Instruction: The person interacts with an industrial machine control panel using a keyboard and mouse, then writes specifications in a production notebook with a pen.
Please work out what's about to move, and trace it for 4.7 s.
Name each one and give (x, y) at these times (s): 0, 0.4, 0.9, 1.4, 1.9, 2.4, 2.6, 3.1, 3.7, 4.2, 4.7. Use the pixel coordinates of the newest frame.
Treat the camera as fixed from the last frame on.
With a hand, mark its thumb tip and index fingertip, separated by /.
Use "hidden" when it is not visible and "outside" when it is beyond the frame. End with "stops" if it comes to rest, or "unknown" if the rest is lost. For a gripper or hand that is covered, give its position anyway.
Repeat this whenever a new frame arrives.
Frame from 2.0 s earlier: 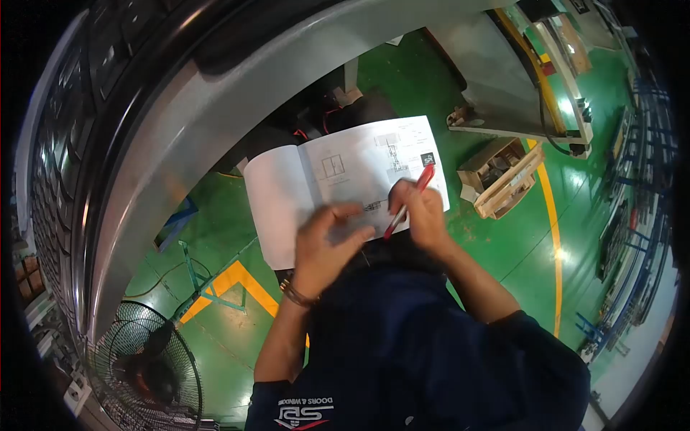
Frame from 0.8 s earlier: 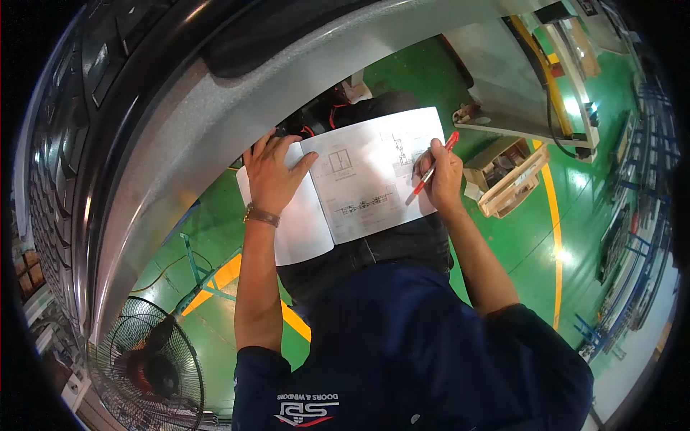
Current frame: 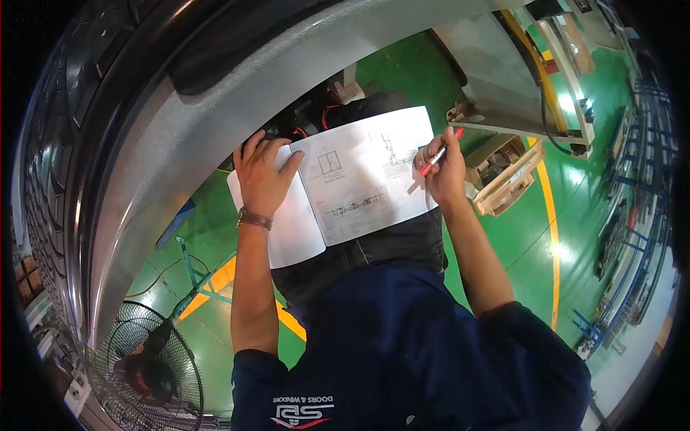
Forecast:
red and silver pen: (441, 152) (441, 152) (442, 151) (441, 150) (440, 150) (441, 150) (441, 150) (441, 149) (439, 149) (439, 150) (438, 137)
red pen cap: (426, 169) (427, 168) (426, 168) (425, 168) (425, 166) (425, 166) (424, 166) (425, 165) (423, 164) (423, 165) (413, 123)
right hand: (453, 127)/(437, 153) (454, 127)/(436, 151) (454, 127)/(435, 149) (453, 127)/(435, 150) (452, 126)/(436, 151) (451, 125)/(434, 148) (452, 125)/(435, 148) (452, 126)/(434, 147) (454, 126)/(433, 145) (453, 126)/(431, 146) (441, 123)/(421, 122)

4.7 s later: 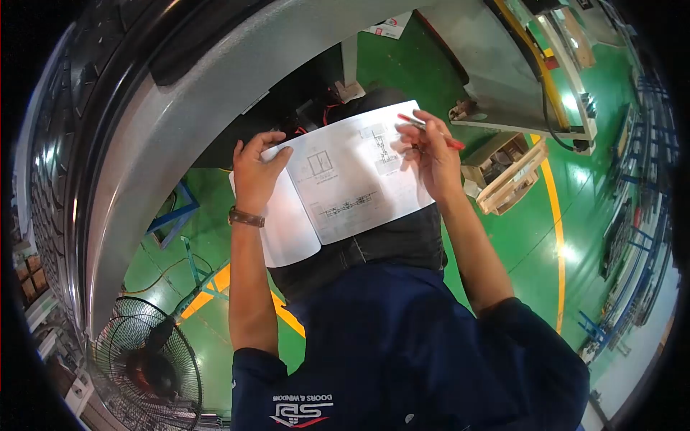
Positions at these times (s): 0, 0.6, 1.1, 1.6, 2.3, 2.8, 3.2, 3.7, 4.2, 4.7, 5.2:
white notebook of technical drawings: (333, 183) (365, 256) (391, 302) (369, 227) (305, 194) (300, 193) (313, 185) (313, 174) (313, 183) (306, 186) (306, 187)
red and silver pen: (431, 131) (374, 137) (383, 163) (362, 144) (432, 102) (342, 151) (411, 90) (429, 95) stops
red pen cap: (405, 119) (344, 97) (346, 122) (344, 112) hidden hidden hidden hidden hidden hidden hidden
left hand: (289, 149)/(282, 139) (312, 184)/(296, 162) (237, 201)/(250, 180) (320, 221)/(313, 188) (267, 209)/(260, 191) (267, 206)/(260, 187) (260, 211)/(252, 187) (254, 203)/(260, 193) (256, 204)/(263, 191) (262, 204)/(255, 186) (261, 205)/(255, 186)
right hand: (433, 117)/(414, 117) (344, 197)/(337, 134) (347, 235)/(344, 171) (340, 183)/(349, 148) (411, 83)/(422, 71) (321, 148)/(309, 140) (400, 82)/(408, 73) (413, 94)/(425, 89) stops

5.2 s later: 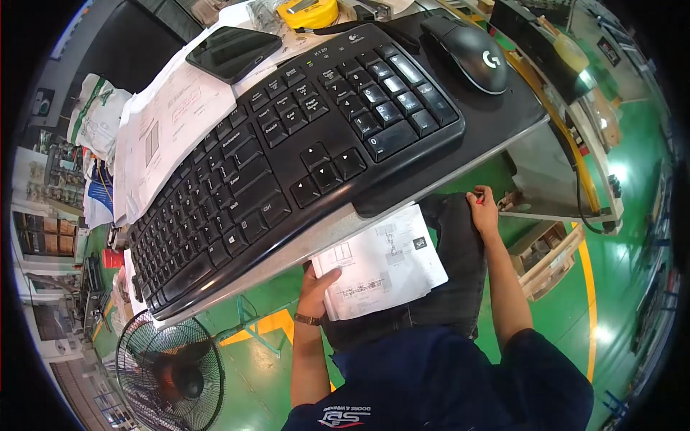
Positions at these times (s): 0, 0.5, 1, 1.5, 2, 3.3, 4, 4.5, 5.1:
white notebook of technical drawings: (378, 264) (378, 264) (379, 265) (379, 265) (420, 330) hidden (136, 129) (132, 133) (124, 137)
red and silver pen: (480, 198) (480, 197) (480, 197) (479, 197) hidden hidden (145, 76) stops
left hand: (339, 271)/(334, 256) (338, 272)/(332, 256) (339, 271)/(333, 257) (340, 273)/(337, 257) (285, 332)/(229, 264) unknown

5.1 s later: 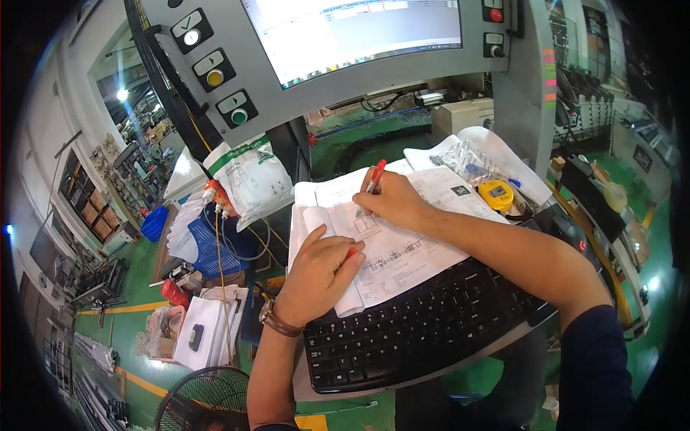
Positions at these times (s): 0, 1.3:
white notebook of technical drawings: (399, 239) (569, 251)
red and silver pen: (373, 184) (604, 302)
red pen cap: (353, 251) (517, 361)
left hand: (358, 259)/(358, 252) (525, 363)/(541, 334)
right hand: (357, 197)/(365, 201) (591, 330)/(580, 316)

